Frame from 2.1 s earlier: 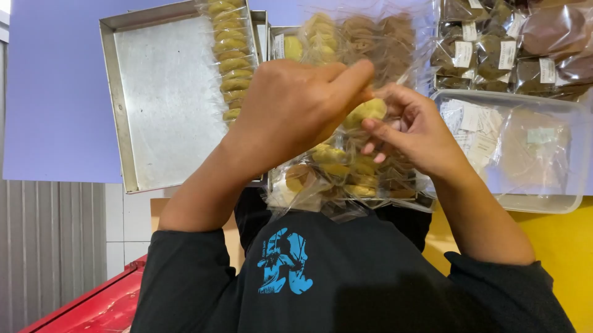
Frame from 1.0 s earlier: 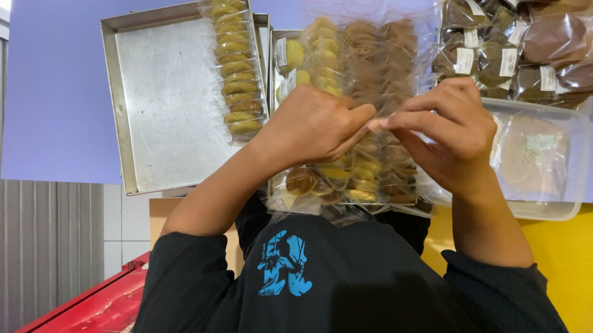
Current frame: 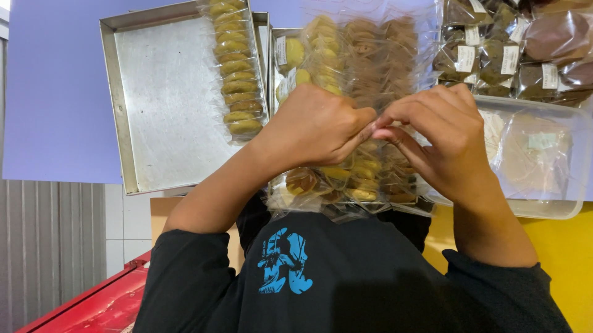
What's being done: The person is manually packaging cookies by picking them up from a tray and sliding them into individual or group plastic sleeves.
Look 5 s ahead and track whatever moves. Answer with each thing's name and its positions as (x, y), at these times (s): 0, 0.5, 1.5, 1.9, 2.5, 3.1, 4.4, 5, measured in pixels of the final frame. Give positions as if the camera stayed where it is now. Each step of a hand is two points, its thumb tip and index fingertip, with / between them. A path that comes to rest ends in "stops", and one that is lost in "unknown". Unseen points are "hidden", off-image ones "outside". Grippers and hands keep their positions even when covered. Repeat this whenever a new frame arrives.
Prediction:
yellow cookie in a clear plastic sleeve: (369, 135) (367, 139) (355, 129) (356, 132) (362, 142) (362, 140) (355, 137) (357, 137)
left hand: (380, 129)/(343, 134) (378, 135)/(345, 135) (361, 119)/(347, 115) (362, 123)/(343, 120) (371, 129)/(343, 130) (359, 120)/(338, 127) (359, 122)/(334, 125) (354, 119)/(334, 126)
right hand: (369, 128)/(381, 124) (378, 139)/(379, 130) (400, 215)/(407, 199) (393, 294)/(401, 274) (384, 143)/(365, 128) (362, 140)/(367, 128) (369, 130)/(358, 118) (370, 125)/(372, 125)

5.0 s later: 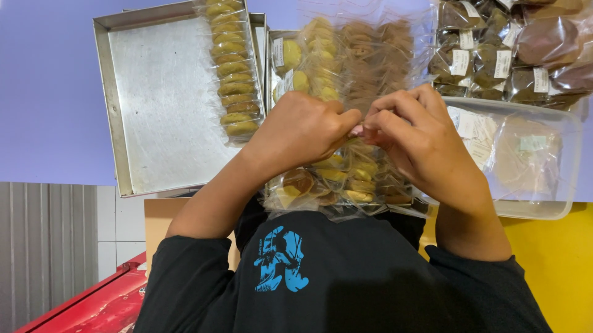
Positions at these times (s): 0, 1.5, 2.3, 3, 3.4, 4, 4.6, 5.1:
yellow cookie in a clear plastic sleeve: (356, 140) (328, 119) stops
left hand: (353, 122)/(333, 128) (326, 110)/(304, 121) stops
right hand: (369, 128)/(371, 128) (527, 151)/(548, 132) (530, 143)/(557, 135) (529, 150)/(534, 144) (534, 161)/(534, 145) (532, 151)/(529, 138) (541, 161)/(536, 152) (504, 161)/(535, 149)

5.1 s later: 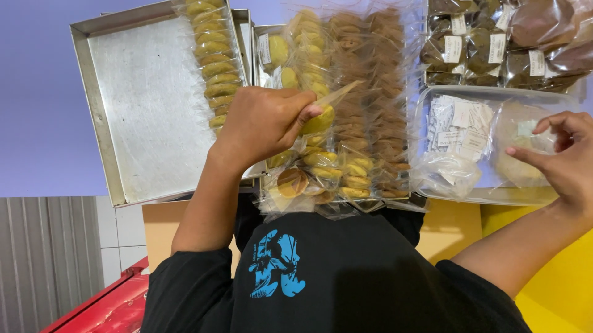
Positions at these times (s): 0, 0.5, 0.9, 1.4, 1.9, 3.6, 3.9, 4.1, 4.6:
right hand: (506, 146)/(537, 132) (512, 148)/(522, 138) (513, 129)/(528, 113) (506, 133)/(512, 115) (510, 117)/(516, 111) (558, 144)/(572, 117) (549, 131)/(555, 115) (527, 127)/(545, 113) (567, 118)/(577, 97)

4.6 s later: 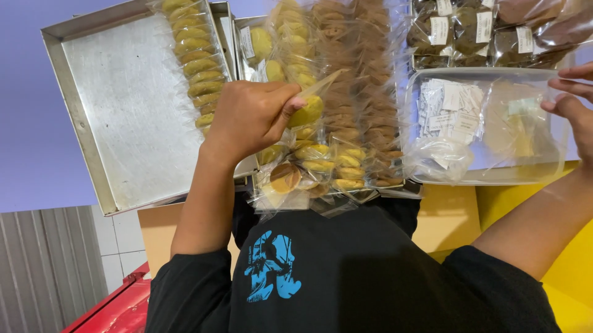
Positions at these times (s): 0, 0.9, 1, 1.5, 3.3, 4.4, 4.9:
left hand: (301, 100)/(281, 114) (303, 95)/(285, 109) (302, 94)/(284, 108) (303, 96)/(285, 108) (302, 96)/(283, 110) (302, 97)/(307, 94) (305, 96)/(309, 95)
right hand: (555, 94)/(564, 72) (541, 68)/(547, 60) (544, 69)/(551, 58) (535, 74)/(543, 62) (542, 84)/(566, 90) unknown

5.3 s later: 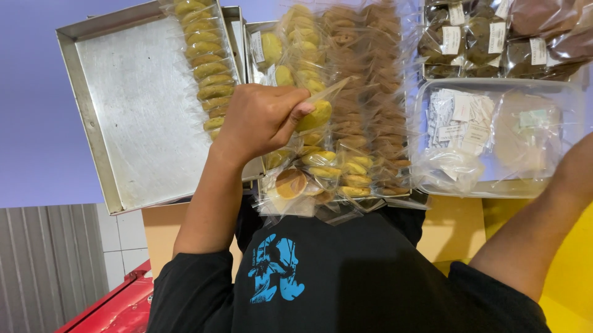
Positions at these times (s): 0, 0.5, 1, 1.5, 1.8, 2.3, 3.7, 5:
yellow cookie in a clear plastic sleeve: (315, 114) (325, 128) (343, 115) (346, 111) (349, 109) (354, 103) (358, 127) (362, 131)
left hand: (310, 106)/(308, 107) (320, 118)/(305, 128) (329, 117)/(303, 124) (331, 117)/(312, 121) (333, 119)/(318, 122) (334, 114)/(324, 125) (354, 123)/(316, 139) (350, 151)/(341, 141)

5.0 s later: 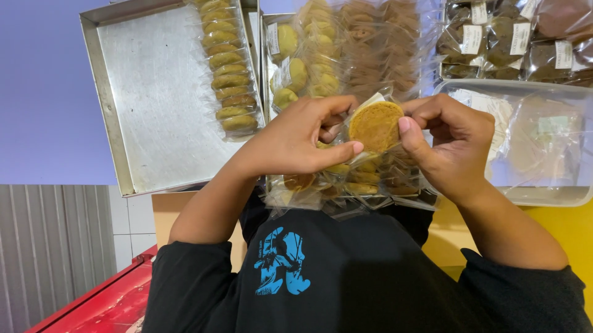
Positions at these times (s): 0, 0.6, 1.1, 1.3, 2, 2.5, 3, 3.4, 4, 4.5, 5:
yellow cookie in a clear plastic sleeve: (376, 127) (389, 110) (388, 110) (388, 108) (394, 111) (389, 116) (380, 130) (375, 130) (393, 107) (378, 120) (235, 129)
left hand: (364, 146)/(355, 136) (374, 143)/(350, 154) (364, 140)/(361, 149) (364, 136)/(359, 149) (351, 104)/(331, 123) (349, 119)/(338, 126) (345, 132)/(315, 132) (367, 129)/(352, 126) (346, 119)/(339, 111) (368, 140)/(372, 136) (227, 143)/(217, 141)
right hand: (402, 117)/(410, 133) (419, 106)/(425, 120) (414, 104)/(414, 86) (418, 98)/(410, 91) (394, 114)/(393, 100) (390, 118)/(388, 103) (380, 136)/(376, 117) (373, 138)/(369, 119) (395, 111)/(397, 100) (400, 129)/(389, 139) (435, 116)/(438, 123)

